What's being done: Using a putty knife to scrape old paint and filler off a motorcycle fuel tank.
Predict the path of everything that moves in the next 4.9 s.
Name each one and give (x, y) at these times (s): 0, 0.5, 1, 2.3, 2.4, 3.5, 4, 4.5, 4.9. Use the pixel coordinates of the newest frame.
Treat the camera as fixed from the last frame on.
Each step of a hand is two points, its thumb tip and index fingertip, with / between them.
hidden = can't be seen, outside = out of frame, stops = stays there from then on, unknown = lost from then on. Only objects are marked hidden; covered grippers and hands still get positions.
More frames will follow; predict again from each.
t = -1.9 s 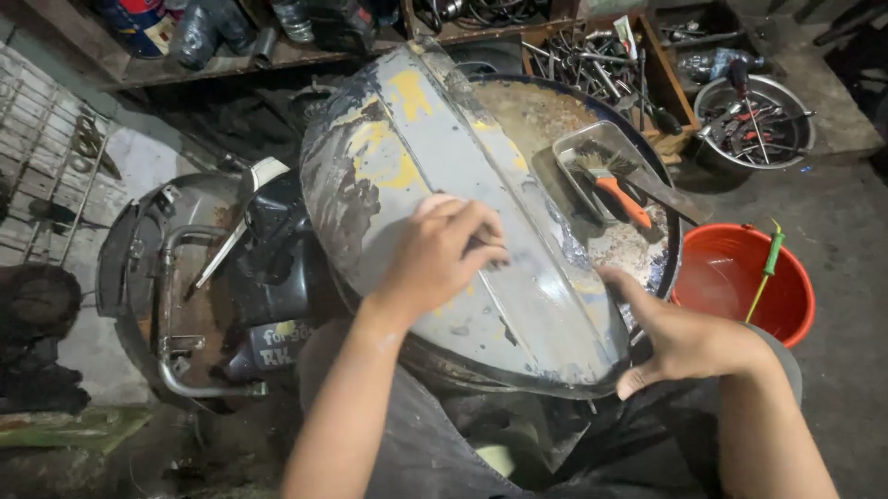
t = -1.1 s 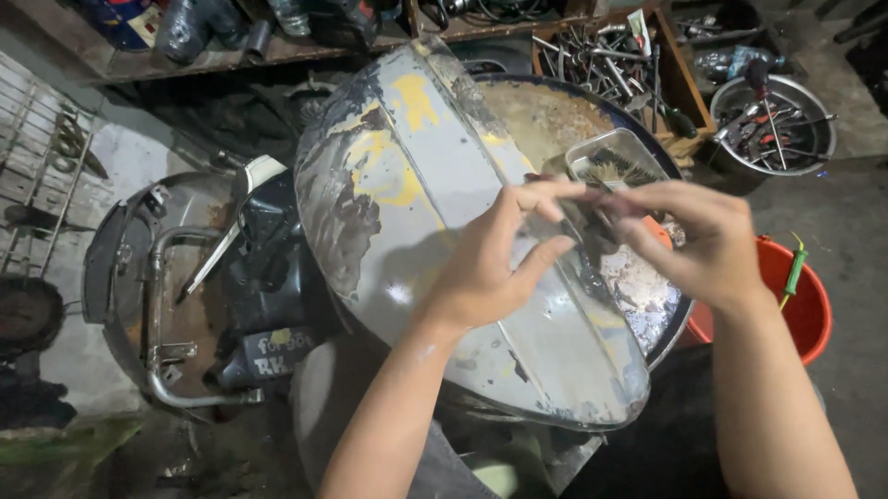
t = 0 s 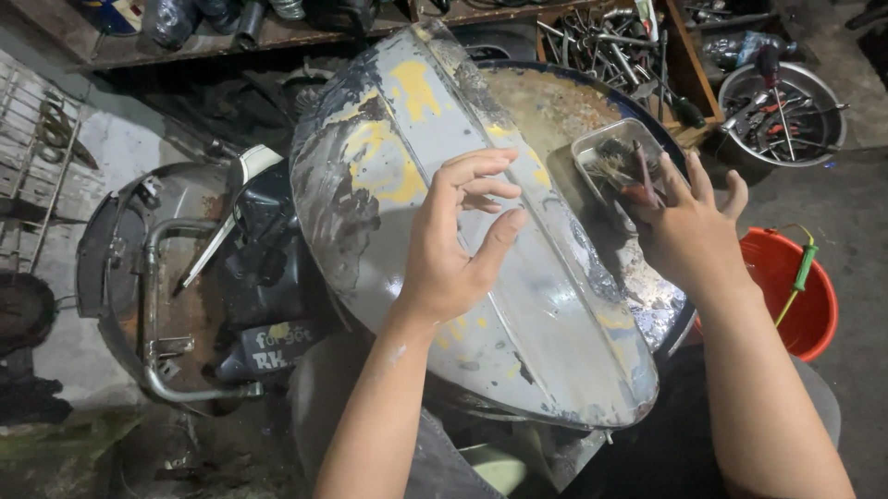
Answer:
putty knife with grey handle: hidden hidden (652, 207) (452, 317) (442, 324) (441, 368) (449, 373) stops
left hand: (518, 214)/(504, 170) (517, 215)/(503, 173) (507, 210)/(496, 175) (497, 323)/(488, 284) (483, 334)/(491, 295) (488, 355)/(467, 345) (490, 353)/(469, 347) (490, 350)/(467, 346) (492, 348)/(469, 338)
right hand: (658, 238)/(624, 202) (676, 227)/(638, 190) (644, 204)/(645, 180) (602, 258)/(615, 184) (597, 252)/(598, 186) (576, 246)/(562, 250) (576, 247)/(564, 259) (576, 246)/(579, 269) (577, 247)/(578, 269)

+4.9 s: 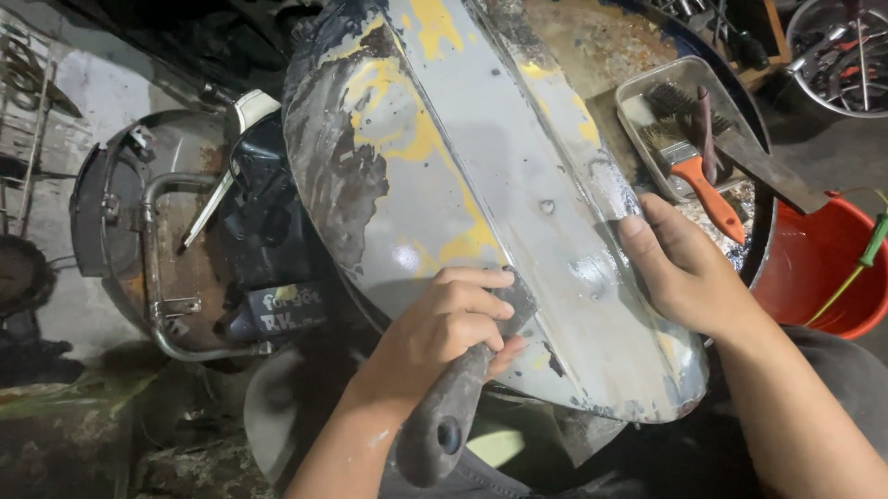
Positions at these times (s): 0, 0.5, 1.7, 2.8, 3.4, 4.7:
left hand: (520, 341)/(496, 335) (516, 342)/(488, 343) (514, 339)/(497, 332) (523, 346)/(500, 347) (511, 350)/(488, 343) (518, 347)/(490, 356)

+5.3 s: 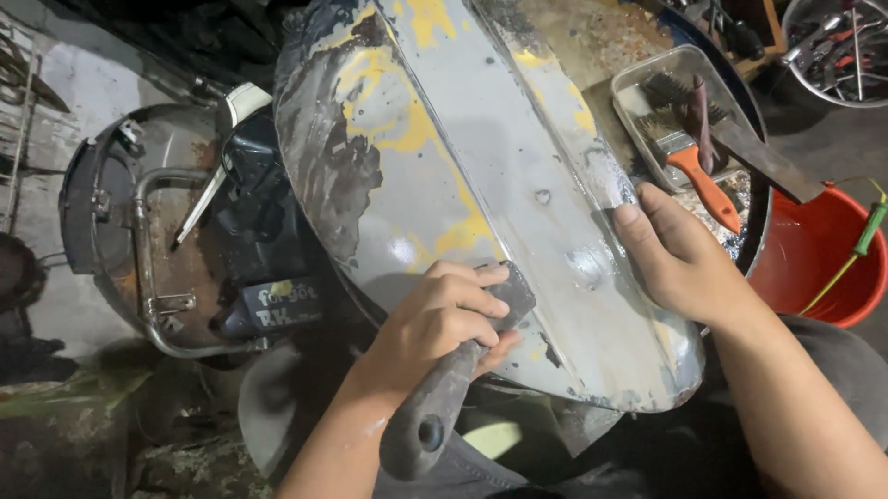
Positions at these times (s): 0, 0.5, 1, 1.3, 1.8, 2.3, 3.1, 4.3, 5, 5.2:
putty knife with grey handle: (462, 363) (460, 363) (466, 370) (450, 373) (489, 392) (486, 390) (482, 400) (490, 416) stops
left hand: (515, 338)/(489, 343) (508, 346)/(488, 339) (519, 352)/(499, 344) (507, 357)/(481, 350) (538, 365)/(516, 366) (537, 371)/(517, 360) (535, 379)/(514, 372) stops

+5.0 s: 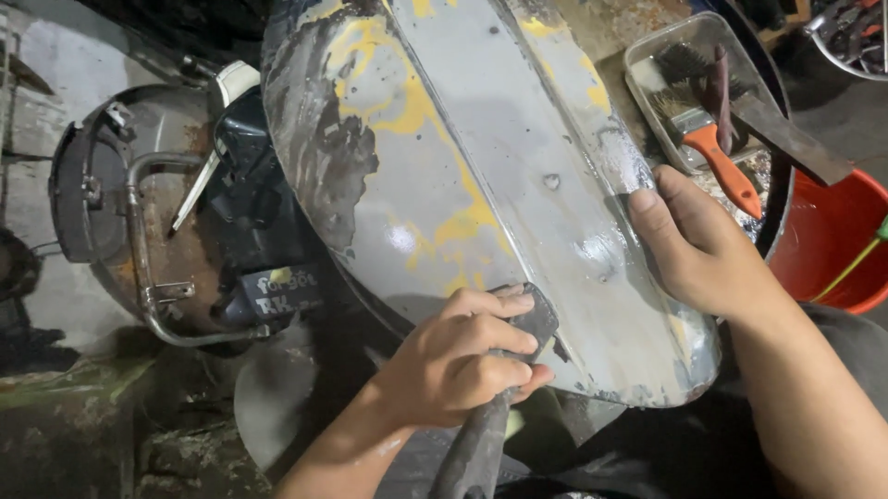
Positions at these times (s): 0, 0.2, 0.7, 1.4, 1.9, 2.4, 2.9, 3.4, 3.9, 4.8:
putty knife with grey handle: (491, 408) (493, 412) (489, 394) (493, 411) (484, 398) (481, 390) (506, 391) (483, 391) stops
left hand: (545, 375)/(519, 370) (547, 380)/(521, 369) (545, 367)/(524, 363) (547, 371)/(521, 368) (541, 370)/(515, 361) (538, 365)/(516, 358) (553, 358)/(522, 360) (539, 367)/(516, 359) stops

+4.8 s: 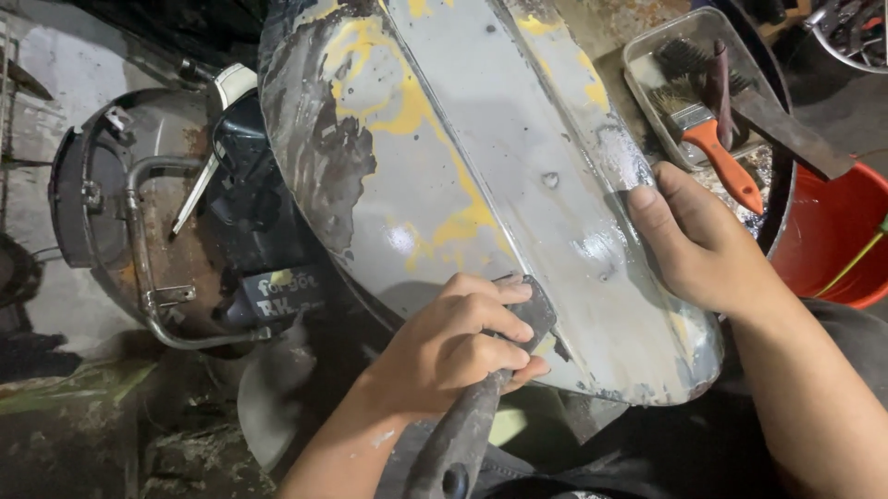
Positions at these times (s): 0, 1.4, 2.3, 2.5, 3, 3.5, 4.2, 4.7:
putty knife with grey handle: (481, 390) (472, 371) (482, 384) (480, 382) (471, 376) (481, 386) (469, 378) (469, 378)
left hand: (542, 369)/(519, 358) (529, 345)/(506, 345) (533, 377)/(521, 341) (540, 384)/(503, 369) (536, 369)/(500, 359) (539, 382)/(508, 371) (528, 361)/(495, 363) (522, 359)/(496, 359)

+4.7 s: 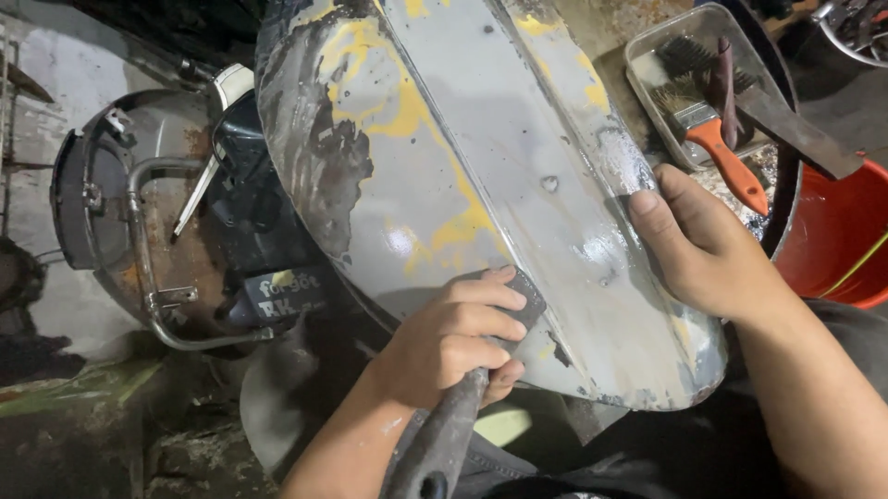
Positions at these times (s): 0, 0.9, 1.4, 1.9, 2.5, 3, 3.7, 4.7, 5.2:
putty knife with grey handle: (468, 385) (484, 390) (481, 393) (484, 387) (482, 398) (486, 397) (474, 383) (483, 398) (480, 390)
left hand: (521, 366)/(495, 366) (539, 368)/(518, 366) (541, 371)/(509, 374) (537, 361)/(521, 357) (542, 365)/(507, 377) (540, 373)/(521, 359) (529, 354)/(494, 383) (531, 349)/(521, 357) (537, 353)/(507, 379)

